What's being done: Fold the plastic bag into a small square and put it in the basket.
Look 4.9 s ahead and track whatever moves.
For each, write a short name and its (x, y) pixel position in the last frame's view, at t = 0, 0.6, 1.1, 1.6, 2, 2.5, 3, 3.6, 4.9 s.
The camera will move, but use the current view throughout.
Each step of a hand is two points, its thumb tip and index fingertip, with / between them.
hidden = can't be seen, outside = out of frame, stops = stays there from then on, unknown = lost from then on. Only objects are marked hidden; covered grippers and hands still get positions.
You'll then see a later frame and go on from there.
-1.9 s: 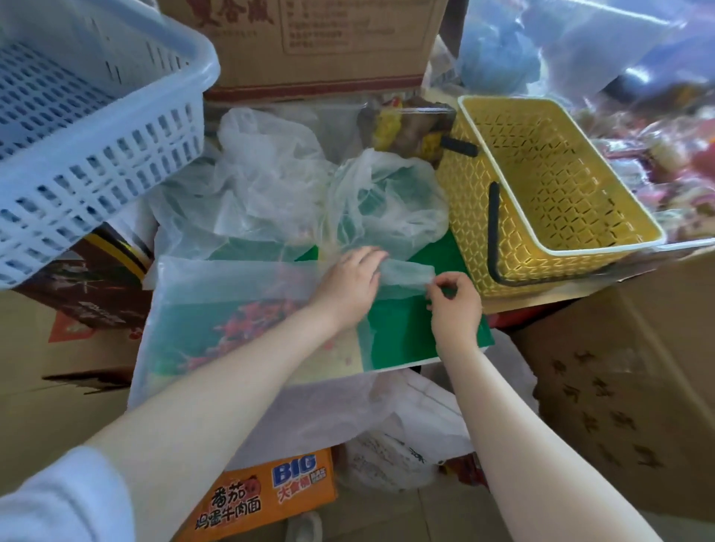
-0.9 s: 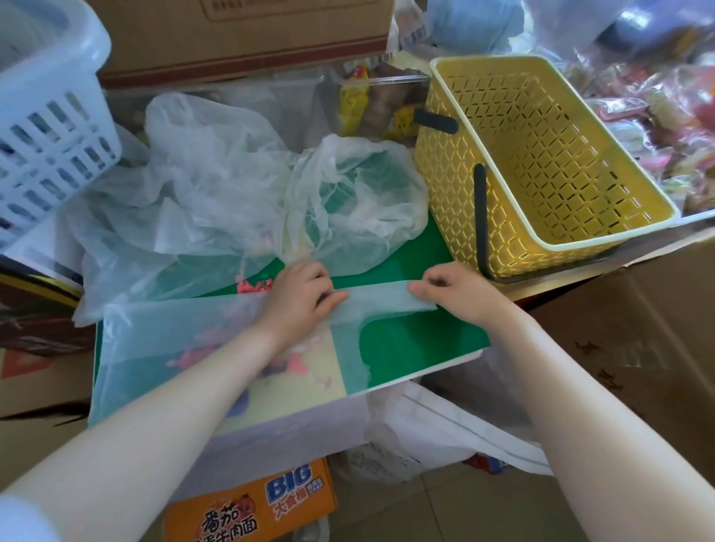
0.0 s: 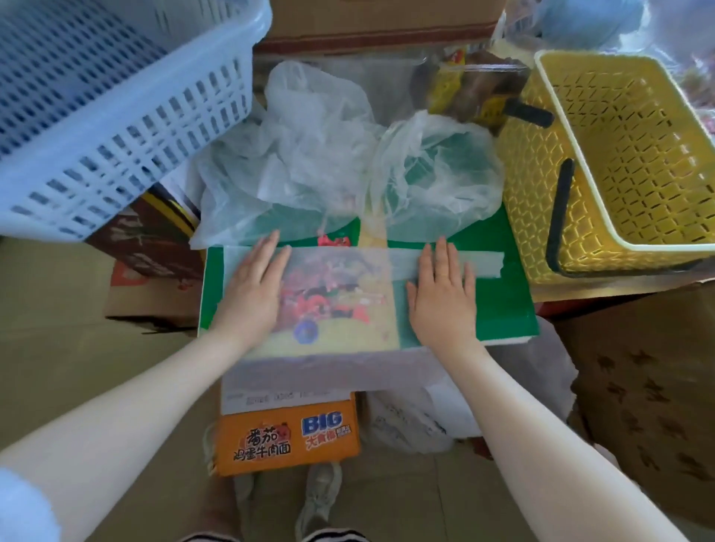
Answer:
translucent white plastic bag: (335, 318) (321, 330) (306, 356) (301, 355) (308, 362) (338, 345) (326, 313) (310, 306) (317, 308)
left hand: (271, 281)/(280, 243) (253, 391)/(251, 375) (206, 403)/(216, 380) (209, 408)/(211, 407) (212, 310)/(221, 333) (257, 294)/(236, 281) (231, 280)/(220, 277) (332, 327)/(309, 263) (315, 315)/(279, 261)
right hand: (409, 278)/(426, 247) (331, 341)/(341, 292) (280, 471)/(312, 391) (393, 416)/(390, 407) (328, 380)/(357, 311) (393, 331)/(410, 307) (391, 275)/(394, 265) (403, 268)/(420, 272) (431, 271)/(454, 248)

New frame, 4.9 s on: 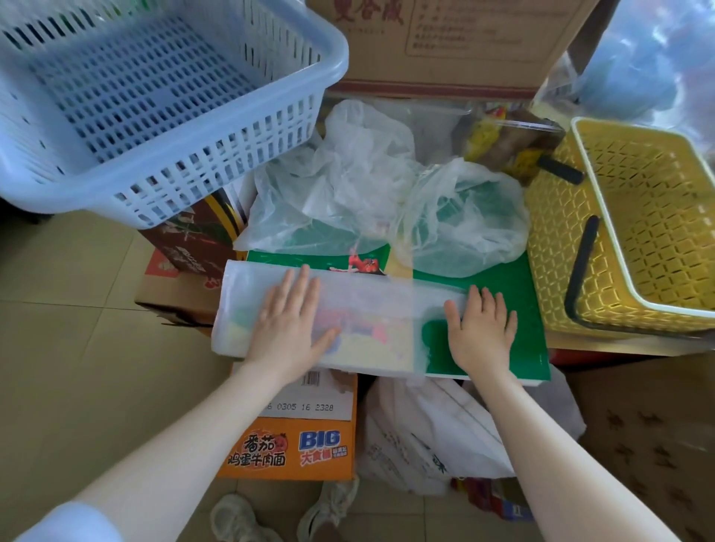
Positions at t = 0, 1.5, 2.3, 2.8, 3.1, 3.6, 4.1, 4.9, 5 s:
translucent white plastic bag: (341, 318) (324, 317) (350, 323) (382, 331) (380, 325) (384, 339) (394, 335) (378, 324) (377, 322)
left hand: (340, 324)/(313, 269) (342, 394)/(374, 335) (319, 347)/(330, 312) (375, 353)/(362, 348) (351, 331)/(360, 304) (398, 314)/(404, 277) (410, 360)/(411, 276) (324, 357)/(364, 337) (341, 348)/(363, 333)
right hand: (452, 301)/(476, 283) (439, 357)/(425, 321) (401, 304)/(394, 323) (415, 302)/(425, 326) (420, 295)/(427, 312) (410, 343)/(421, 338) (431, 345)/(440, 331) (411, 357)/(404, 319) (416, 349)/(403, 325)

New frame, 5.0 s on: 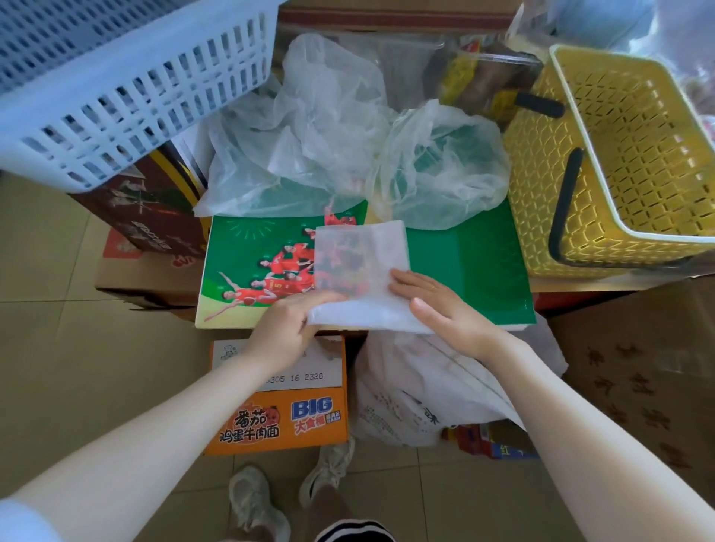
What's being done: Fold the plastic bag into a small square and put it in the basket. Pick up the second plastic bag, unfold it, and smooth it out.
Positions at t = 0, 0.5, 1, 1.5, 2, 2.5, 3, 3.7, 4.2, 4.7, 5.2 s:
translucent white plastic bag: (360, 279) (363, 262) (369, 264) (356, 264) (361, 270) (508, 170) (590, 190) (621, 185) (659, 178) hidden hidden
translucent white plastic bag: (440, 165) (440, 165) (440, 165) (440, 165) (440, 165) (440, 165) (440, 165) (481, 136) (386, 240) (348, 280) (281, 327)
left hand: (323, 310)/(346, 293) (326, 237)/(308, 236) (361, 279)/(350, 227) (360, 290)/(341, 222) (354, 277)/(322, 217) (384, 216)/(380, 193) (458, 187)/(454, 188) (481, 132)/(470, 144) (366, 50)/(406, 138) (296, 192)/(289, 199) (196, 252)/(210, 265)
right hand: (403, 302)/(387, 282) (401, 249)/(411, 272) (403, 243)/(419, 255) (381, 262)/(381, 226) (354, 257)/(385, 226) (532, 182)/(532, 189) (599, 197)/(601, 197) (592, 96)/(583, 81) (443, 153)/(458, 164) (385, 201)/(385, 226) (283, 277)/(295, 287)

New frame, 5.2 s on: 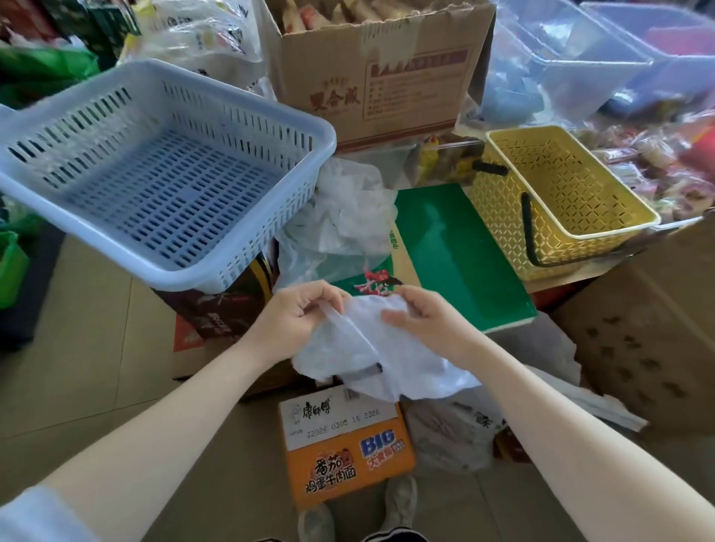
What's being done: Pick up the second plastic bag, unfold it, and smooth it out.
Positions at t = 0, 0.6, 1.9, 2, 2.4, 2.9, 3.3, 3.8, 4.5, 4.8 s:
translucent white plastic bag: (374, 350) (392, 363) (402, 375) (406, 385) (434, 353) (427, 348) (442, 369) (423, 375) (426, 366) (439, 383)
left hand: (322, 309)/(345, 310) (374, 322)/(375, 332) (430, 328)/(421, 321) (420, 302)/(420, 321) (377, 270)/(395, 276) (439, 278)/(448, 288) (446, 286)/(434, 319) (431, 292)/(404, 322) (372, 293)/(358, 268) (449, 315)/(423, 324)
right hand: (378, 312)/(387, 316) (417, 283)/(407, 319) (439, 311)/(428, 302) (442, 303)/(435, 287) (480, 299)/(490, 324) (444, 275)/(449, 272) (458, 249)/(454, 258) (463, 251)/(457, 262) (459, 313)/(475, 321) (464, 339)/(482, 331)

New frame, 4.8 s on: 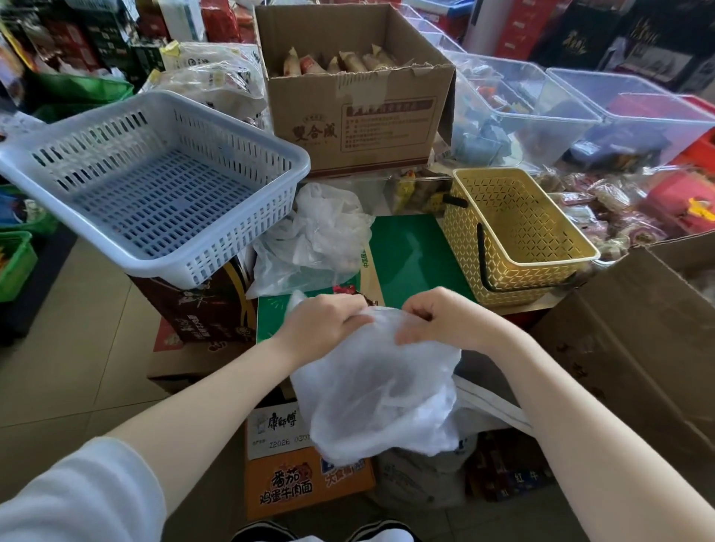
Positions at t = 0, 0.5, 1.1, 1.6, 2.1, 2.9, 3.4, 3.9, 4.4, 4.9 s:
translucent white plastic bag: (374, 382) (384, 387) (388, 341) (398, 366) (408, 380) (360, 354) (319, 334) (305, 355) (297, 369) (298, 365)
left hand: (374, 313)/(355, 322) (394, 312)/(386, 317) (340, 260)/(354, 270) (388, 278)/(398, 299) (395, 303)/(387, 313) (356, 291)/(334, 303) (271, 252)/(283, 264) (281, 233)/(279, 260) (301, 265)/(317, 282) (260, 274)/(271, 280)
right hand: (392, 339)/(412, 335) (404, 310)/(406, 317) (441, 350)/(438, 340) (418, 348)/(420, 318) (428, 308)/(441, 330) (389, 262)/(396, 286) (357, 288)/(364, 300) (337, 350)/(337, 347) (325, 330)/(325, 306) (351, 340)/(367, 352)

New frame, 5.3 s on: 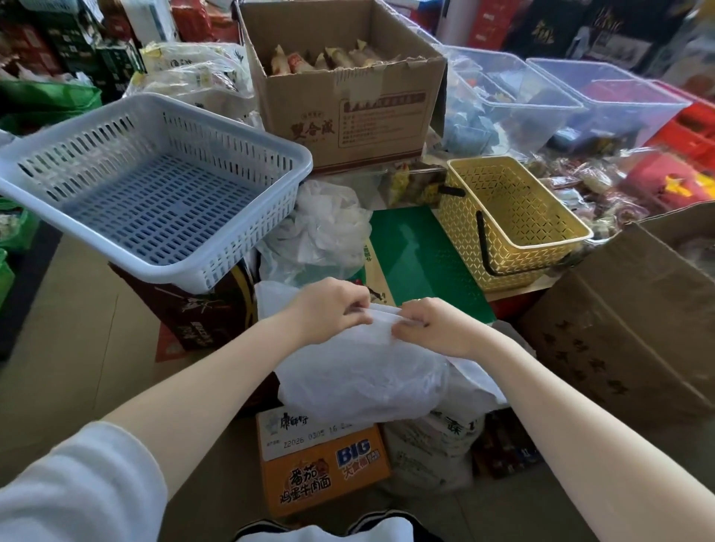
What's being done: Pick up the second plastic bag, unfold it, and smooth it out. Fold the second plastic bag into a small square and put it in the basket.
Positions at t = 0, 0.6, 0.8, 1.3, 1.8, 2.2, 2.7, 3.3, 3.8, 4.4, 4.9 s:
translucent white plastic bag: (357, 363) (399, 370) (444, 369) (486, 365) (489, 350) (492, 332) (420, 360) (394, 352) (370, 283) (340, 294) (316, 298)
left hand: (373, 314)/(359, 311) (420, 334)/(416, 317) (433, 326)/(430, 327) (469, 310)/(472, 307) (486, 264)/(482, 276) (482, 280)/(468, 294) (428, 284)/(419, 294) (358, 319)/(356, 326) (326, 211)/(331, 204) (300, 312)/(280, 299) (278, 315)/(258, 322)
right hand: (392, 328)/(399, 338) (438, 329)/(436, 338) (457, 318)/(457, 320) (483, 276)/(492, 286) (504, 251)/(502, 254) (528, 216)/(516, 225) (490, 244)/(499, 219) (439, 279)/(440, 289) (404, 278)/(395, 275) (357, 306)/(365, 295) (370, 324)/(373, 327)

